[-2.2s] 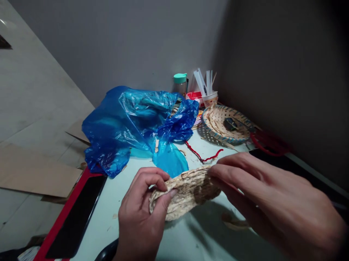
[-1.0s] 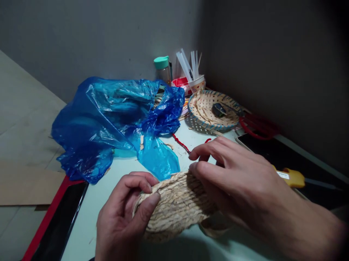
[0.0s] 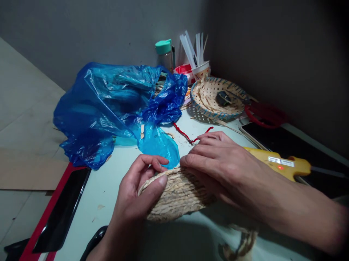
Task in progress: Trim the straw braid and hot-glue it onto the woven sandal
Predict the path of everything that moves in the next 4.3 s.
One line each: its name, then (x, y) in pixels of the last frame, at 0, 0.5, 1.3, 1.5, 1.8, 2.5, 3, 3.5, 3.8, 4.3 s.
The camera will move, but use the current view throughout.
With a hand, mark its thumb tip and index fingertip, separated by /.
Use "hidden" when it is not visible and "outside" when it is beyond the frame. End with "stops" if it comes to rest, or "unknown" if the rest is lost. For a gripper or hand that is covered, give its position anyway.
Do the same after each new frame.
woven straw sandal with braid: (177, 194) (178, 202) (192, 209) (194, 209) (196, 208) (195, 211) (195, 216) (195, 213) (191, 215) (185, 212)
left hand: (167, 170)/(161, 171) (176, 179)/(175, 175) (174, 185)/(180, 191) (174, 185)/(182, 185) (177, 185)/(184, 188) (177, 185)/(181, 190) (185, 189)/(185, 193) (188, 189)/(186, 196) (187, 188)/(185, 194) (175, 176)/(176, 190)
right hand: (193, 167)/(191, 179) (194, 183)/(186, 185) (196, 196)/(197, 196) unknown

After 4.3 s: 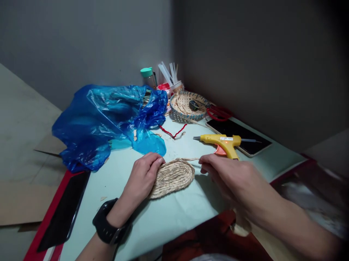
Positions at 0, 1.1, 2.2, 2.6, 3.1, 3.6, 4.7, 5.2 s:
woven straw sandal with braid: (171, 178) (169, 173) (158, 164) (155, 151) (157, 150) (160, 141) (152, 146) (152, 155)
left hand: (162, 157)/(164, 169) (155, 156)/(150, 159) (144, 147)/(155, 137) (147, 144)/(147, 136) (151, 145)/(150, 139) (159, 147)/(159, 134) (147, 147)/(164, 145) (148, 145)/(146, 137)
right hand: (208, 166)/(201, 171) (173, 136)/(169, 121) (158, 127)/(158, 118) (151, 144)/(152, 125) (154, 158)/(153, 127) (155, 145)/(159, 113) (154, 141)/(163, 144) (155, 159)/(149, 146)

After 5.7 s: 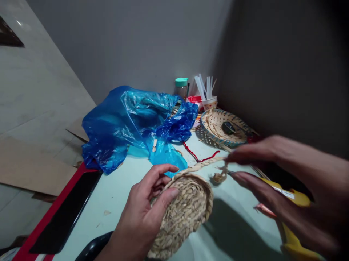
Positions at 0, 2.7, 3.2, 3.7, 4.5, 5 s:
woven straw sandal with braid: (181, 212) (197, 200) (193, 205) (201, 215) (185, 215) (185, 221)

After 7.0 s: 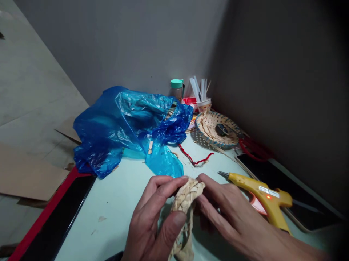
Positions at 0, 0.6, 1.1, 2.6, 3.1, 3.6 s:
woven straw sandal with braid: (184, 214) (194, 214) (188, 224) (191, 235) (189, 238) (194, 230)
left hand: (180, 202)/(188, 180) (196, 219)/(196, 179) (166, 187)/(180, 175) (175, 194)/(198, 186) (171, 181)/(192, 175) unknown
right hand: (199, 189)/(198, 204) (205, 202)/(196, 208) (219, 189)/(203, 190) (212, 194)/(198, 191) (201, 184)/(199, 194) (200, 186)/(193, 189)

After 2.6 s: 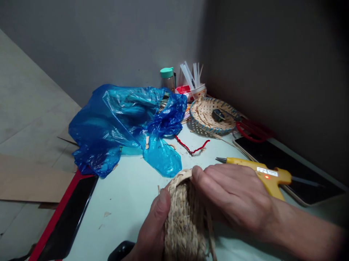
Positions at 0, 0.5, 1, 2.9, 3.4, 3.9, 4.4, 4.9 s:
woven straw sandal with braid: (184, 221) (185, 224) (188, 217) (180, 220) (178, 219) (175, 215) (174, 207) (172, 203)
left hand: (168, 185)/(193, 174) (165, 173)/(187, 164) unknown
right hand: (202, 181)/(190, 180) (193, 173)/(192, 182) (192, 175)/(187, 178) unknown

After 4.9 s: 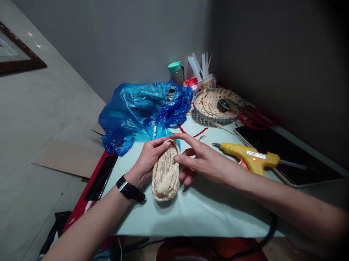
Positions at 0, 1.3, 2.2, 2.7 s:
woven straw sandal with braid: (166, 172) (167, 156) (167, 149) (170, 150)
left hand: (173, 141)/(174, 141) (164, 152)/(163, 143) (158, 156)/(162, 146) (160, 162)/(166, 149)
right hand: (173, 157)/(167, 139) (181, 160)/(167, 159) (188, 142)/(176, 127) (196, 142)/(183, 136)

